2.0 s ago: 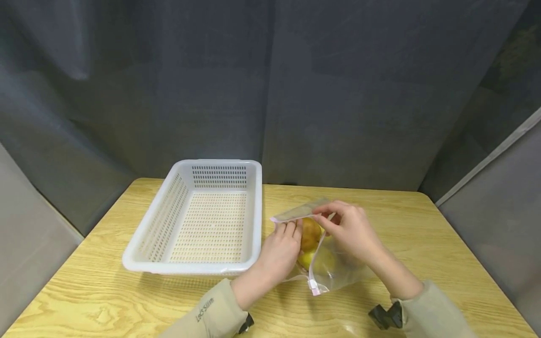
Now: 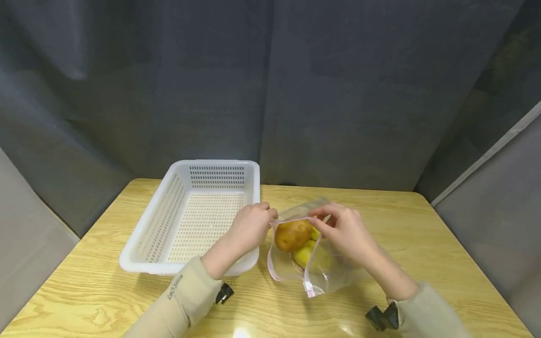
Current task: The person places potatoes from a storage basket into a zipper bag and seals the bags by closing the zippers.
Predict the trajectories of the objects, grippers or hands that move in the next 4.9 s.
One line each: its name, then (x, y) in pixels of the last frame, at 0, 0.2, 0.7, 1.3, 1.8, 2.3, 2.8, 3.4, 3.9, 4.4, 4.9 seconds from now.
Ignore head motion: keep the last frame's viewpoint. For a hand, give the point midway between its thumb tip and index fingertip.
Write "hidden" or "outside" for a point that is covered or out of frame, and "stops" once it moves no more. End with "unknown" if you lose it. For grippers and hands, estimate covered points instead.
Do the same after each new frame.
clear zipper bag with pink print: (325, 250) (325, 249) (325, 250) (326, 250) (326, 249) (328, 248) (328, 248) (329, 247) (329, 246) (329, 243) (326, 238)
right hand: (316, 218) (315, 217) (317, 218) (326, 224) (322, 246) (316, 279) (312, 291) (316, 284) (322, 275) (335, 263) (352, 252)

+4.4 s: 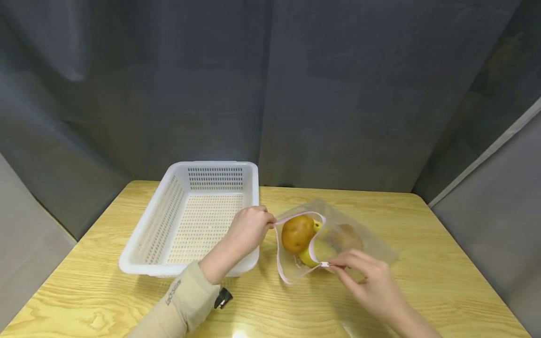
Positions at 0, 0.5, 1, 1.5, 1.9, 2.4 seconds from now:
clear zipper bag with pink print: (328, 242) (325, 238) (322, 234) (323, 227) (324, 225) (329, 227)
brown potato: (298, 233) (300, 228) (302, 226) (304, 223) (301, 221) (298, 222)
left hand: (282, 223) (282, 218) (280, 213) (278, 205) (271, 202) (266, 198)
right hand: (334, 263) (351, 251) (369, 240) (384, 230) (393, 233) (405, 229)

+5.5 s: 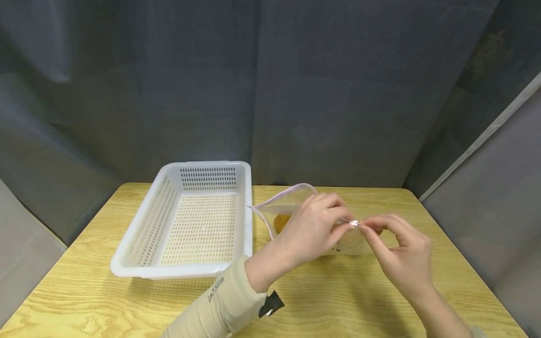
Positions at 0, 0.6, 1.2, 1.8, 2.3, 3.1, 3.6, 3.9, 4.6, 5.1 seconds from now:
left hand: (359, 223) (357, 223) (350, 223) (349, 220) (352, 222) (354, 223) (349, 222) (345, 221) (339, 217) (337, 216)
right hand: (366, 224) (367, 225) (366, 224) (366, 225) (364, 225) (366, 224) (370, 224) (372, 223) (377, 222) (380, 223)

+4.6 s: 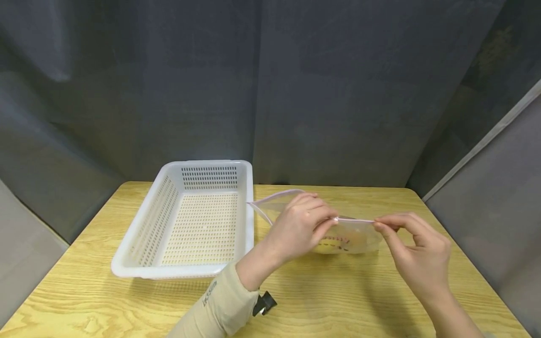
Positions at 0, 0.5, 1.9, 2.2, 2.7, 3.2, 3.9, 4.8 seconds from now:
clear zipper bag with pink print: (320, 227) (321, 228) (323, 231) (325, 231) (325, 234) stops
left hand: (343, 217) (341, 216) (334, 210) (335, 207) (340, 210) unknown
right hand: (381, 222) (385, 223) (392, 222) (394, 222) (388, 222) (395, 220) stops

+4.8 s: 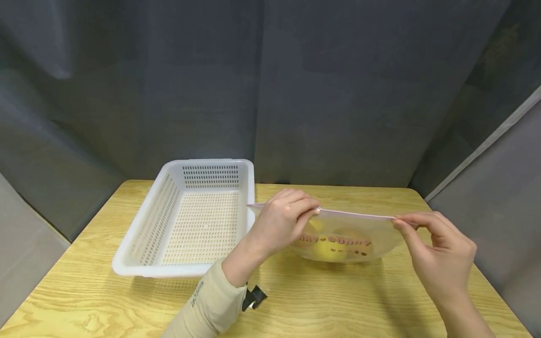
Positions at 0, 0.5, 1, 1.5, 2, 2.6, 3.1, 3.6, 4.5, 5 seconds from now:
clear zipper bag with pink print: (330, 234) (333, 233) (333, 234) (334, 234) (337, 236) (336, 236) (337, 236) (337, 235) (338, 236) (348, 237)
left hand: (326, 208) (322, 207) (320, 208) (322, 208) (329, 212) (325, 212) (324, 212) (323, 212) (321, 210) (312, 206)
right hand: (401, 219) (404, 218) (405, 218) (407, 217) (410, 218) (411, 217) (412, 217) (413, 217) (415, 216) (432, 213)

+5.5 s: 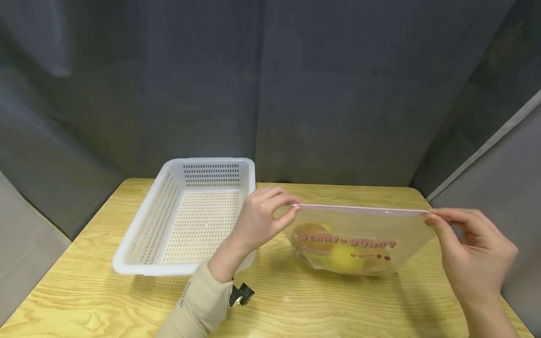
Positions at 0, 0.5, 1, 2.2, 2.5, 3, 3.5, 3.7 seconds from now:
clear zipper bag with pink print: (349, 238) (351, 239) (351, 239) (352, 237) (355, 240) (358, 255) (359, 269) (353, 268)
brown potato: (312, 238) (313, 240) (312, 240) (311, 240) (311, 245) (308, 260) (306, 270) (304, 273)
left hand: (305, 203) (302, 204) (298, 202) (288, 198) (290, 200) (288, 207) (283, 220) (281, 215)
right hand: (434, 212) (439, 213) (439, 213) (443, 213) (451, 211) (462, 217) (467, 227) (456, 223)

